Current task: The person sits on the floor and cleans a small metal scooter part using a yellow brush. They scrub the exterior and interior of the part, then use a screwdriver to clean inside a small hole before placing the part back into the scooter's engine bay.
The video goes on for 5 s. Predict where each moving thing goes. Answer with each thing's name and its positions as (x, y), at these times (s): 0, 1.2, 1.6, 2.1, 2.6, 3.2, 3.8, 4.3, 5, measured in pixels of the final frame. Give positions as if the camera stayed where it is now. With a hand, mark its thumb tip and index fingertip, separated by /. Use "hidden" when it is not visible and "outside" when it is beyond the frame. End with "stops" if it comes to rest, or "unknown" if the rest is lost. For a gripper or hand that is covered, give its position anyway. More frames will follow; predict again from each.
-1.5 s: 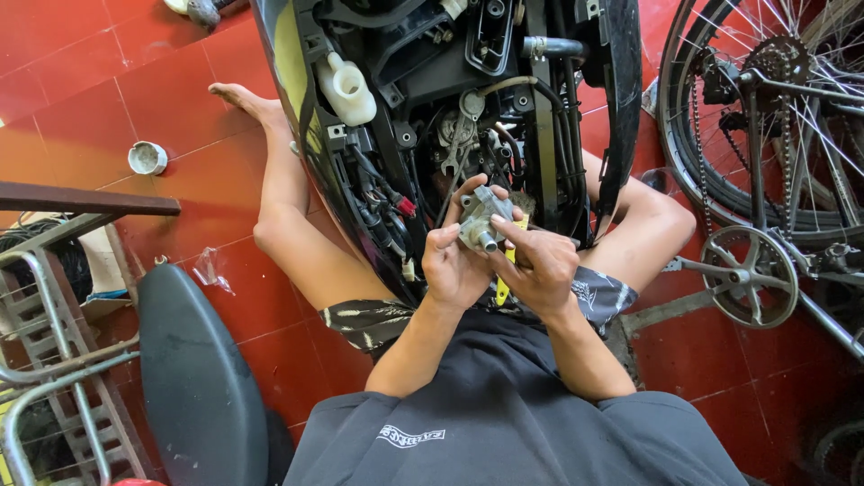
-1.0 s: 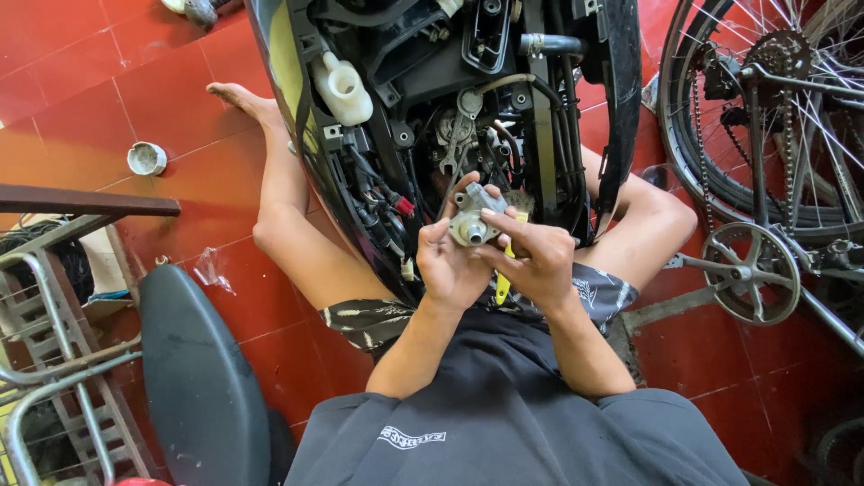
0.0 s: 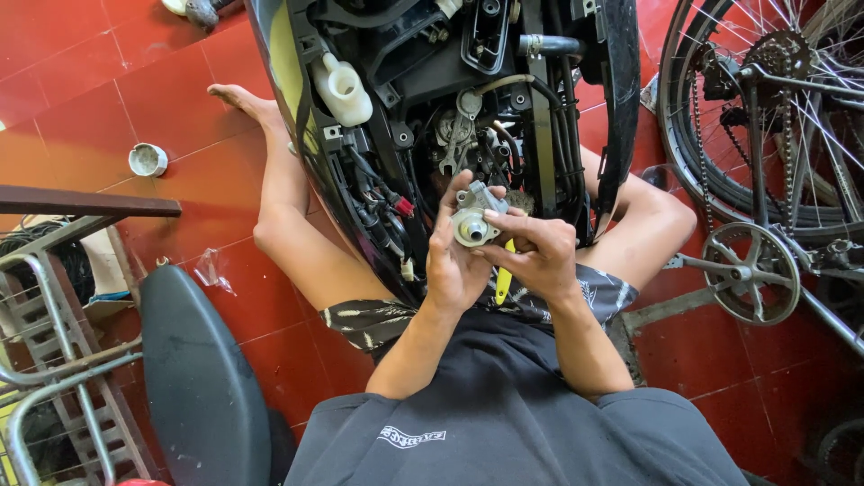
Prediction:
small silver metal scooter part: (477, 219) (458, 199) (462, 198) (459, 191) (464, 192) (472, 201) (477, 205) stops
left hand: (443, 224)/(467, 173) (422, 204)/(445, 193) (425, 200)/(450, 186) (422, 190)/(444, 178) (429, 191)/(452, 179) (438, 205)/(464, 192) (443, 215)/(473, 195) stops
right hand: (478, 245)/(490, 213) (538, 209)/(524, 219) (519, 189)/(497, 206) (515, 196)/(498, 186) (502, 207)/(500, 194) (491, 221)/(492, 211) stops

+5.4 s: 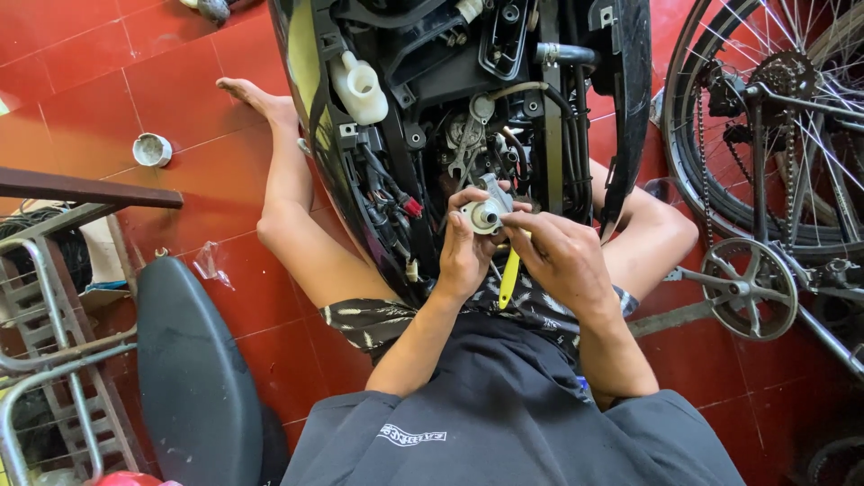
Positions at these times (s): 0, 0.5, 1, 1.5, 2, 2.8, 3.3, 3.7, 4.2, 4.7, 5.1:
right hand: (514, 225)/(501, 214) (508, 223)/(509, 215) (506, 228)/(515, 203) (511, 226)/(506, 220) (500, 229)/(510, 207) (509, 222)/(509, 213) (511, 224)/(508, 219) (508, 223)/(515, 216) (505, 224)/(503, 212) (509, 221)/(508, 215) (511, 222)/(512, 217)

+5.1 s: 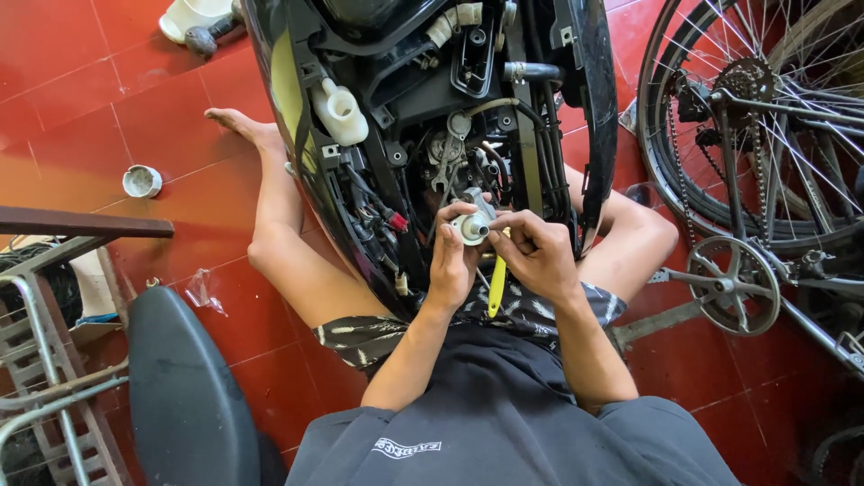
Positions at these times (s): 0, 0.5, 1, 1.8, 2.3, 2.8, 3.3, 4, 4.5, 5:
small silver metal scooter part: (474, 221) (476, 220) (478, 225) (477, 221) (480, 199) (472, 189) (483, 193) (480, 208) (480, 207) (483, 192)
left hand: (440, 220)/(473, 203) (443, 218)/(474, 201) (448, 227)/(479, 211) (446, 223)/(476, 205) (462, 210)/(477, 185) (450, 186)/(461, 170) (476, 201)/(486, 186) (474, 220)/(485, 203) (487, 230)/(494, 208) (493, 204)/(499, 185)
right hand: (492, 232)/(493, 226) (494, 228)/(493, 223) (498, 236)/(496, 230) (502, 230)/(496, 224) (502, 210)/(508, 212) (526, 218)/(504, 210) (487, 200)/(484, 194) (489, 215)/(488, 211) (496, 215)/(495, 206) (501, 201)/(498, 194)

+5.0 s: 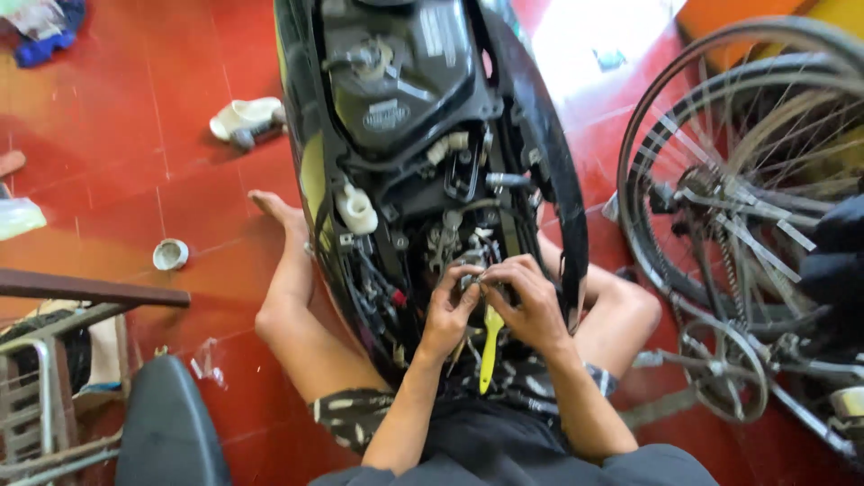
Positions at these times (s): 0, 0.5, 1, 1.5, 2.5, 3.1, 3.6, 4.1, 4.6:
small silver metal scooter part: (471, 277) (463, 254) (468, 262) (462, 266) (476, 279) (470, 284) stops
left hand: (480, 287)/(484, 271) (468, 272)/(472, 256) (475, 270)/(481, 258) (474, 284)/(477, 268) (486, 302)/(488, 283) (479, 303)/(482, 285) stops
right hand: (486, 283)/(483, 278) (476, 267)/(477, 262) (483, 268)/(479, 258) (478, 277)/(477, 273) (487, 289)/(487, 285) (482, 294)/(483, 288) (482, 296)/(484, 290) (479, 304)/(483, 293) (481, 295)/(486, 292)

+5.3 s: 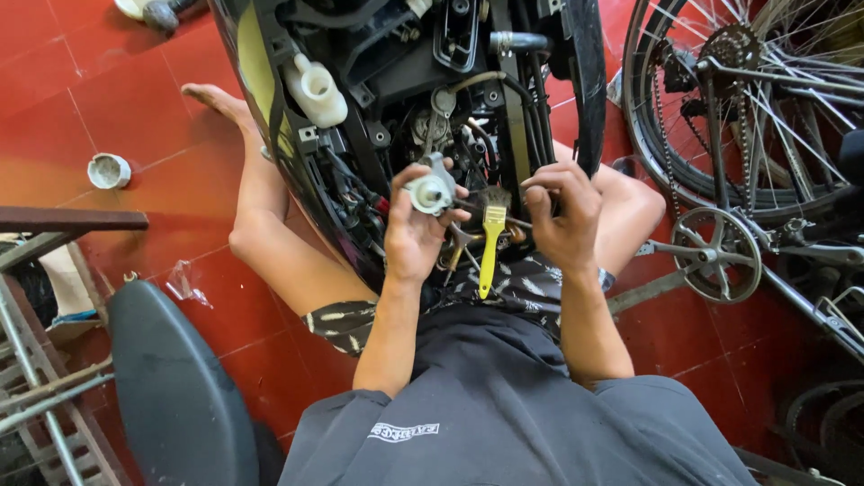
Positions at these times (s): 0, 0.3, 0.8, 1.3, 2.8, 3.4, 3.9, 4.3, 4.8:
small silver metal scooter part: (431, 188) (401, 190) (368, 206) (370, 203) (439, 199) (447, 202) (459, 215) (460, 216) (440, 197)
yellow Y-shaped socket wrench: (462, 239) (462, 239) (462, 239) (455, 238) (506, 222) (522, 200) (514, 210) (511, 213) (504, 220)
left hand: (402, 190)/(423, 169) (365, 188)/(387, 172) (326, 207)/(346, 186) (326, 206)/(348, 182) (418, 203)/(444, 187) (428, 198)/(456, 186) (433, 202)/(471, 195) (434, 206)/(467, 202) (431, 207)/(457, 196)
right hand: (529, 181)/(523, 186) (514, 201)/(513, 203) (483, 210)/(483, 204) (472, 234)/(459, 224) (483, 226)/(484, 209) (516, 189)/(518, 178) (505, 213)/(522, 188) (508, 219)/(525, 193) (502, 222)/(521, 204)

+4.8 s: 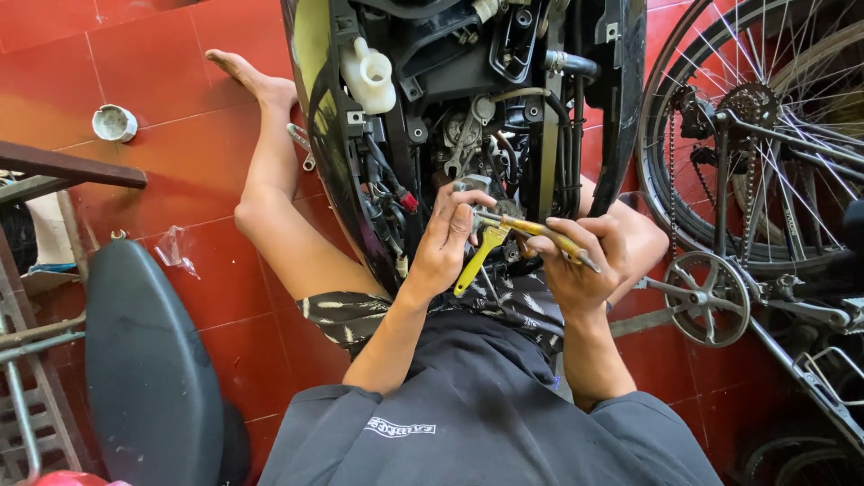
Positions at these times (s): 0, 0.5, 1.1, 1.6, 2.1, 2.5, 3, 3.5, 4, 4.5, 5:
small silver metal scooter part: (473, 200) (466, 196) (473, 195) (465, 183) (468, 188) (463, 188) (458, 191) (474, 178) stops
yellow Y-shaped socket wrench: (541, 231) (545, 229) (541, 231) (536, 214) (544, 228) (541, 223) (530, 221) (542, 236) (540, 224) (540, 235) (531, 229)
left hand: (463, 209)/(488, 202) (474, 214)/(489, 207) (486, 214)/(490, 208) (479, 194)/(486, 196) (479, 189)/(492, 196) (473, 188)/(485, 194) (458, 190)/(471, 199) (459, 186)/(498, 195) (486, 198)/(487, 192) (494, 214)/(494, 204) (485, 210)/(487, 204)
right hand: (534, 233)/(553, 219) (530, 234)/(544, 223) (545, 204)/(535, 235) (560, 202)/(526, 218) (570, 213)/(536, 251) (565, 207)/(536, 242) (534, 232)/(552, 208) (538, 232)/(541, 246) (560, 229)/(587, 208) (535, 232)/(538, 259) (532, 222)/(531, 211)

